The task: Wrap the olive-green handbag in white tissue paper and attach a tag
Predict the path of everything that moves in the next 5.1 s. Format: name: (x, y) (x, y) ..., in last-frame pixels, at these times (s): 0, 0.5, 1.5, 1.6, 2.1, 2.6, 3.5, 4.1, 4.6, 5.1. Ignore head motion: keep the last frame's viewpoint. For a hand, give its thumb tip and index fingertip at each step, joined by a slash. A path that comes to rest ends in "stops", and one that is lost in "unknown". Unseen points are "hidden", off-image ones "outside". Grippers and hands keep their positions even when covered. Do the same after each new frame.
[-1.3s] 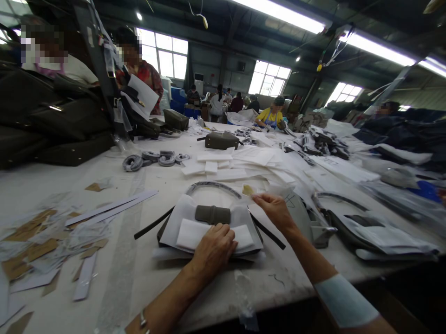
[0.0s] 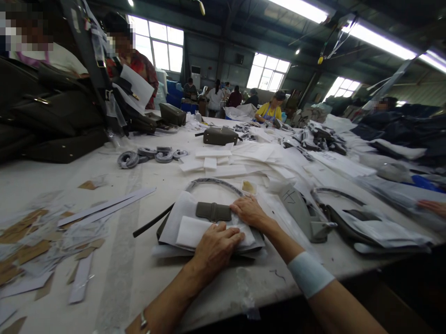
white tissue paper strip: (236, 217) (243, 215) (256, 288) (256, 291) (245, 230) (240, 222) (243, 231) stops
left hand: (236, 242)/(244, 236) (236, 243)/(243, 240) (242, 252)/(247, 239) (242, 251)/(248, 240) (242, 249)/(244, 250) (241, 247)/(243, 245) (242, 257)/(247, 247) stops
right hand: (231, 206)/(231, 211) (248, 224)/(245, 226) (266, 313)/(264, 320) (266, 316)/(264, 324) (247, 229)/(243, 230) (240, 227)/(239, 229) (238, 225)/(239, 227) (328, 205)/(324, 207) (318, 208)/(319, 215) (334, 228)/(336, 237)

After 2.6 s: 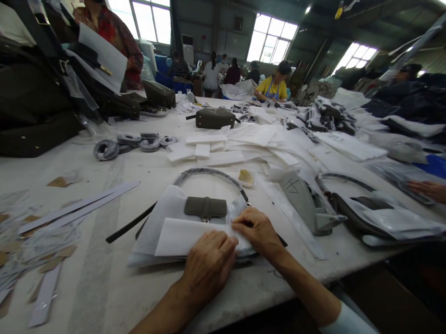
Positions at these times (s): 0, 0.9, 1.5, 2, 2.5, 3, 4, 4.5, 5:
white tissue paper strip: (233, 220) (237, 233) stops
left hand: (235, 251)/(237, 248) (235, 261)/(241, 250) (238, 262)/(242, 249) (238, 261)/(241, 247) (236, 259)/(241, 246) (237, 264)/(241, 251) (239, 269)/(240, 254) (239, 267)/(238, 255) (201, 257)/(209, 242)
right hand: (235, 224)/(234, 226) (233, 222)/(234, 224) (340, 198)/(334, 199) (325, 200)/(326, 207) (343, 222)/(343, 231) (290, 237)/(292, 243) (230, 196)/(230, 190) (223, 213)/(220, 212) (207, 252)/(203, 227)

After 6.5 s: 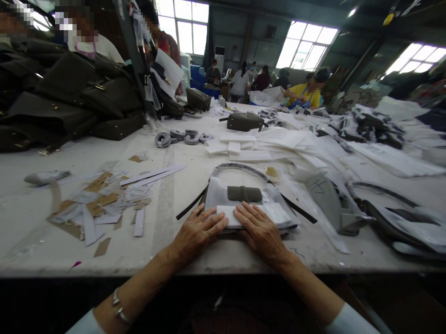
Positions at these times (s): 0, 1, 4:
right hand: (240, 228)/(235, 212) (232, 231)/(232, 209) (345, 230)/(340, 232)

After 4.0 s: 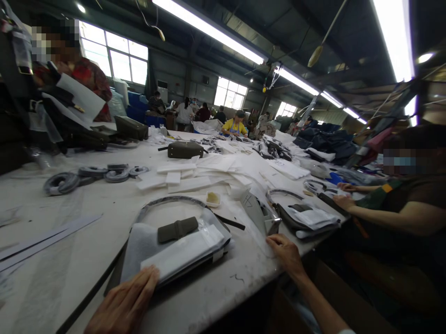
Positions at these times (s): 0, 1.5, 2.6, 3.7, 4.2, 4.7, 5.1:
olive-green handbag with white wrapping: (178, 246) (177, 225) (156, 221) (189, 240) stops
white tissue paper strip: (212, 236) (195, 202) (173, 194) (217, 227) stops
white tissue paper strip: hidden (139, 283) (139, 283) (139, 283) (143, 221) (152, 217) (151, 217)
left hand: (134, 302)/(158, 274) (119, 280)/(117, 261) (108, 277)/(91, 268) (158, 281)/(168, 265) (157, 279)/(168, 263) (162, 280)/(170, 263) (161, 280)/(170, 263)
right hand: (268, 238)/(267, 240) (202, 229)/(203, 230) (170, 211)/(171, 209) (154, 232)/(152, 232) (166, 217)/(173, 216) (168, 213)/(172, 208) (160, 215)/(163, 213)

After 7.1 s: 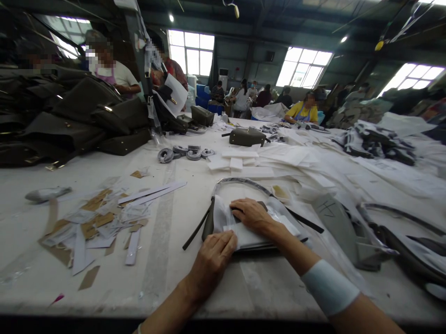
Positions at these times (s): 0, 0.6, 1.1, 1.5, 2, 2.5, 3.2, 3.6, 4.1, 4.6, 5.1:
white tissue paper strip: (229, 218) (249, 273) (248, 281) (241, 280) (227, 283) (231, 248) (226, 229) (228, 228) (225, 227) (229, 225) (229, 225)
left hand: (229, 248)/(238, 238) (229, 248)/(239, 240) (229, 249)/(240, 239) (227, 249)/(239, 238) (228, 247)/(238, 240) (226, 253)/(235, 246) (230, 239)/(229, 247) (225, 235)/(225, 243) (234, 249)/(241, 239) (234, 252)/(240, 238) (236, 257)/(242, 240)
right hand: (234, 211)/(229, 209) (273, 316)/(261, 286) (262, 313)/(250, 298) (248, 301)/(247, 311) (237, 318)/(232, 328) (238, 249)/(241, 256) (229, 222)/(232, 226) (231, 223)/(234, 227) (231, 224)/(233, 228) (280, 220)/(280, 219) (432, 255)/(421, 256)

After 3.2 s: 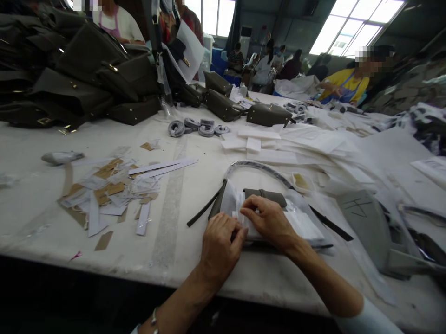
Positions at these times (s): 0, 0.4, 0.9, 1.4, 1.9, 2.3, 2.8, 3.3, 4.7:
left hand: (243, 225)/(241, 232) (237, 219)/(237, 228) (247, 235)/(256, 226) (246, 237)/(253, 224) (248, 244)/(257, 228) (249, 248)/(256, 232) (241, 242)/(253, 230) (244, 247)/(254, 230) (235, 199)/(236, 185)
right hand: (243, 206)/(246, 211) (244, 207)/(247, 211) (243, 208)/(245, 212) (308, 215)/(306, 213) outside (411, 237)/(408, 243) (441, 294)/outside (282, 227)/(285, 232) (288, 219)/(287, 204)

